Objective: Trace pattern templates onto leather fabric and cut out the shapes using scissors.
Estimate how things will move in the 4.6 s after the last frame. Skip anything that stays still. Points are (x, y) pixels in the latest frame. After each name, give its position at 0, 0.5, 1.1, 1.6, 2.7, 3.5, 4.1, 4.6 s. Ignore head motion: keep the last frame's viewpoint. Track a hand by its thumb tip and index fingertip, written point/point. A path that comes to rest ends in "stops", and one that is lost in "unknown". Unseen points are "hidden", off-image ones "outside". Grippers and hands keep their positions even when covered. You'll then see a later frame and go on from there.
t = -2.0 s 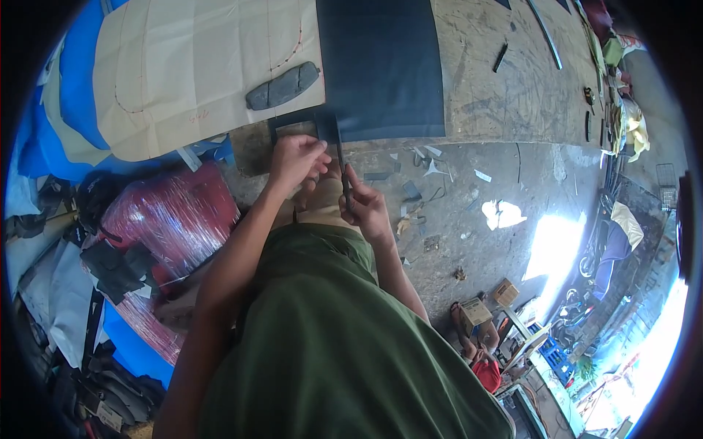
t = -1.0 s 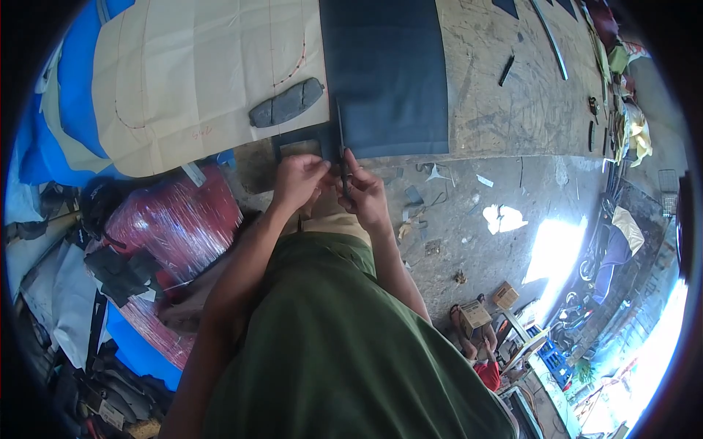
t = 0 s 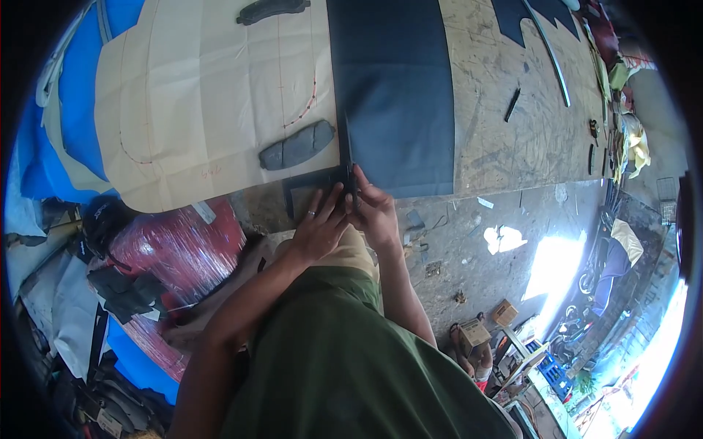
black scissors: (350, 162) (349, 142) (346, 105) (343, 76) (337, 24) (362, 25) (395, 159) (391, 157)
left hand: (346, 224)/(354, 203) (346, 228)/(357, 205) (346, 230)/(359, 208) (346, 233)/(359, 213) (348, 237)/(360, 220) (351, 228)/(357, 212) (336, 214)/(339, 208) (347, 186)/(340, 191)
right hand: (350, 200)/(353, 170) (347, 180)/(351, 149) (344, 139)/(348, 112) (342, 107)/(347, 80) (339, 47)/(339, 27) (377, 32)/(362, 30) (429, 161)/(398, 159) (423, 160)/(389, 158)

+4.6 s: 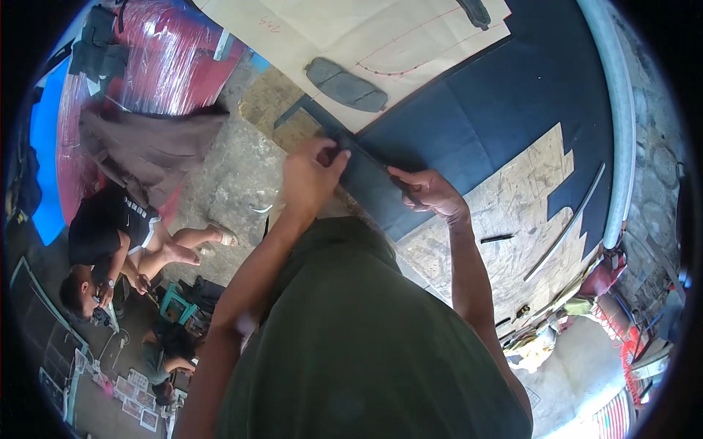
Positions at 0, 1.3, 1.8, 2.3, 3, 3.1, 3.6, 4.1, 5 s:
black scissors: (390, 172) (356, 148) (343, 141) (475, 198) (525, 97) (530, 85) (535, 69) (536, 65) (534, 61)
thin black leather offcut strip: (301, 103) (303, 100) (307, 124) hidden hidden hidden hidden hidden hidden
left hand: (339, 154)/(329, 151) (339, 169)/(341, 161) (330, 188)/(330, 179) (349, 156)/(354, 135) (364, 175)/(367, 136) (359, 180)/(362, 140) (349, 193)/(351, 154) (348, 193)/(349, 154) outside
right hand: (408, 200)/(388, 171) (378, 179)/(358, 144) (369, 175)/(344, 143) (460, 228)/(471, 197) (522, 115)/(515, 93) (531, 106)/(520, 85) (543, 104)/(532, 75) (546, 102)/(534, 72) (538, 93)/(528, 68)

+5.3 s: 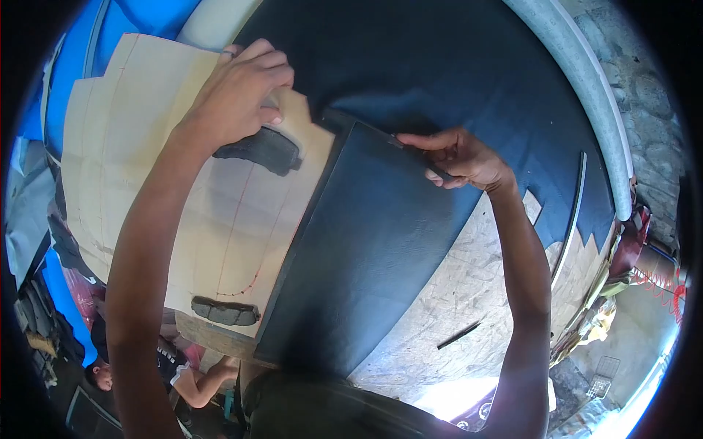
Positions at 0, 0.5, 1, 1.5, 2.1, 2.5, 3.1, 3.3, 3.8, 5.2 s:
black scissors: (393, 140) (383, 137) (471, 270) (472, 273) (467, 296) stops
beige paper pattern template: (203, 187) (205, 185) (172, 198) (172, 198) (172, 198) (172, 198) (172, 198) (172, 198) (180, 153) hidden
grey grooved brake pad weight: (225, 312) (225, 312) (225, 312) (235, 307) (271, 337) (337, 364) (436, 358) (415, 371) stops
dark curved brake pad weight: (265, 150) (265, 150) (265, 150) (265, 150) (252, 131) (277, 146) (458, 371) (450, 361) (438, 375) (438, 375)
long metal ruler: (574, 217) (574, 217) (574, 217) (574, 217) (574, 217) (574, 217) (574, 217) (574, 217) (574, 217) (554, 216)
left hand: (264, 106)/(279, 89) (263, 112)/(262, 102) (231, 194)/(237, 168) (232, 313)/(232, 294) (265, 343)/(263, 324) (330, 372)/(327, 355) (424, 357)/(429, 350) (386, 354)/(386, 340) (120, 254)/(125, 239) unknown
right hand: (430, 174)/(401, 142) (418, 166)/(389, 136) (454, 300)/(463, 272) (455, 279)/(468, 270) (266, 146)/(263, 109) (303, 160)/(308, 140) (457, 365)/(463, 362) (438, 355)/(445, 357) (463, 324)/(474, 324) (530, 306)/(533, 306)

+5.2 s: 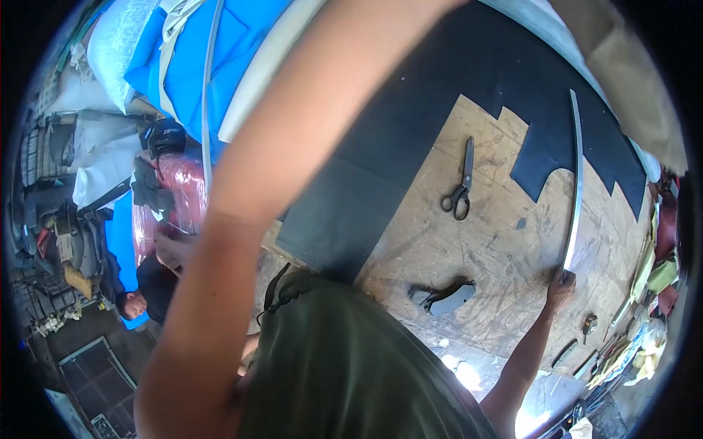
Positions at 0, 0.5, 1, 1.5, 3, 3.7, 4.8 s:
beige paper pattern template: hidden (506, 94) (504, 124) stops
long metal ruler: (578, 181) (612, 287) (538, 222) (278, 150) (262, 175) (257, 177) (264, 176)
right hand: (563, 273)/(567, 275) (549, 343)/(547, 339) (450, 321)/(458, 300) (264, 251)/(275, 242) (236, 249)/(244, 248) stops

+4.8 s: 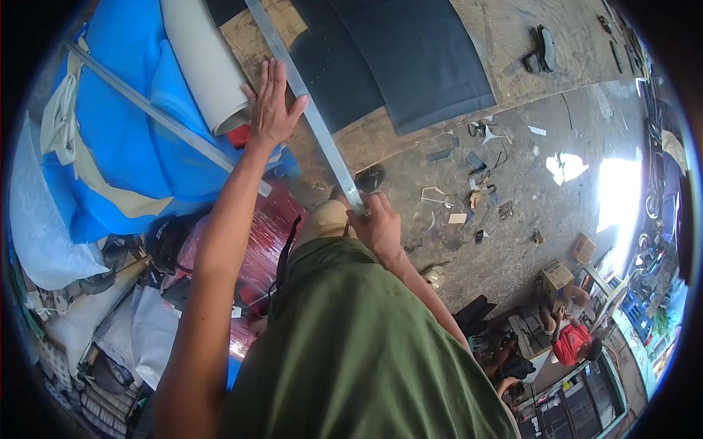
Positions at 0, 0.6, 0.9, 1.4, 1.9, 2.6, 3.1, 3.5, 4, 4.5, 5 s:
black pen: hidden hidden (385, 188) (352, 70) (332, 78) (352, 122) (340, 171) (346, 121) (342, 90) stops
long metal ruler: (306, 104) (314, 115) (317, 121) (319, 122) (318, 124) (319, 125) (299, 87) (295, 44) (301, 25) stops
left hand: (306, 96)/(282, 63) (308, 109)/(278, 65) (307, 111)/(278, 68) (311, 114)/(279, 68) (312, 111)/(278, 68) (312, 111)/(279, 68) (309, 110)/(278, 67) (296, 45)/(273, 19) (297, 22)/outside stops
right hand: (354, 217)/(361, 198) (362, 209)/(375, 189) (379, 160)/(379, 142) (339, 90)/(332, 83) (316, 82)/(314, 76) (339, 127)/(334, 121) (334, 174)/(330, 150) (338, 135)/(334, 105) (336, 99)/(332, 70) stops

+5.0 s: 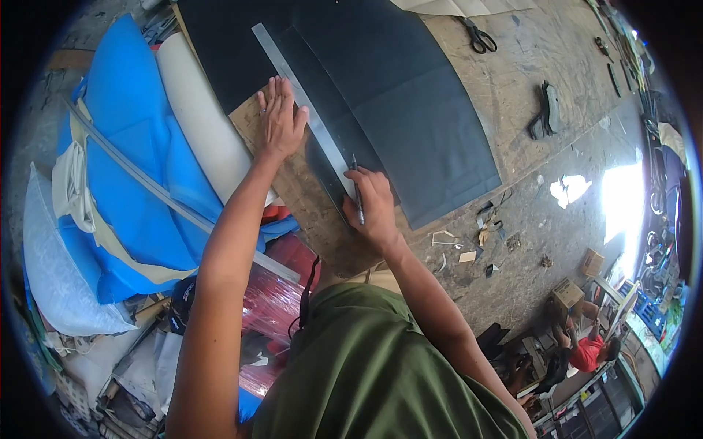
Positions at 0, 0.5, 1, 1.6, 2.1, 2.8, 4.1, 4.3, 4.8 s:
black pen: (358, 192) (358, 191) (359, 192) (361, 193) (337, 95) (366, 165) (362, 199) stops
long metal ruler: (311, 113) (310, 114) (311, 115) (313, 115) (317, 133) (320, 129) (312, 119) stops
right hand: (350, 200)/(347, 174) (351, 202)/(348, 175) (350, 201)/(348, 174) (352, 202)/(349, 175) (322, 92)/(324, 80) (361, 193)/(358, 171) (357, 206)/(356, 189) stops

